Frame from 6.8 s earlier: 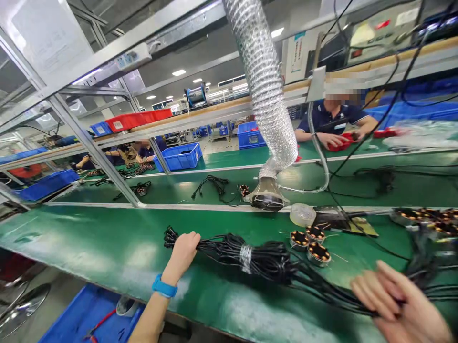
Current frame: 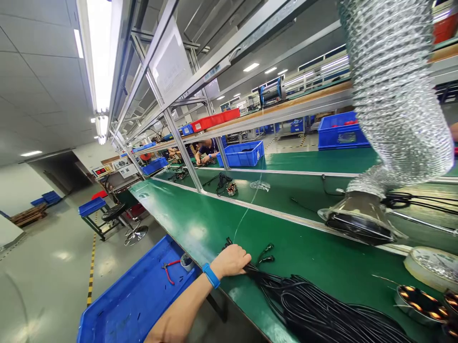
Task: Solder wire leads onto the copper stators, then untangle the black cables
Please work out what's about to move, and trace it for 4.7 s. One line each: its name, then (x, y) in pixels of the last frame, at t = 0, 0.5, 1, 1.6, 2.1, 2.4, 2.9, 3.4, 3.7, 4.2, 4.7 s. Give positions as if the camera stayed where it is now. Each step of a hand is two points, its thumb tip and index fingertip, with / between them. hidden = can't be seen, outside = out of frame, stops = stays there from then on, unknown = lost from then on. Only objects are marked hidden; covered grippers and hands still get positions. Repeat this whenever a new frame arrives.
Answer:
bundle of black cables: (322, 313) (324, 324) (342, 334) outside outside outside outside outside outside outside outside
left hand: (251, 272)/(247, 263) (260, 290)/(262, 280) (243, 265)/(252, 251) outside/(393, 329) outside outside outside outside outside outside outside

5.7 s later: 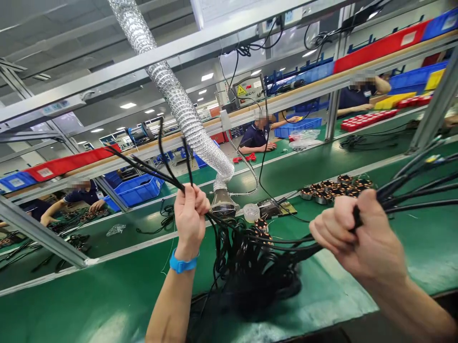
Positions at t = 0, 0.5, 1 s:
bundle of black cables: (254, 272) (308, 272) hidden
left hand: (193, 183)/(199, 193) (167, 151)/(175, 164) (139, 113)/(164, 146)

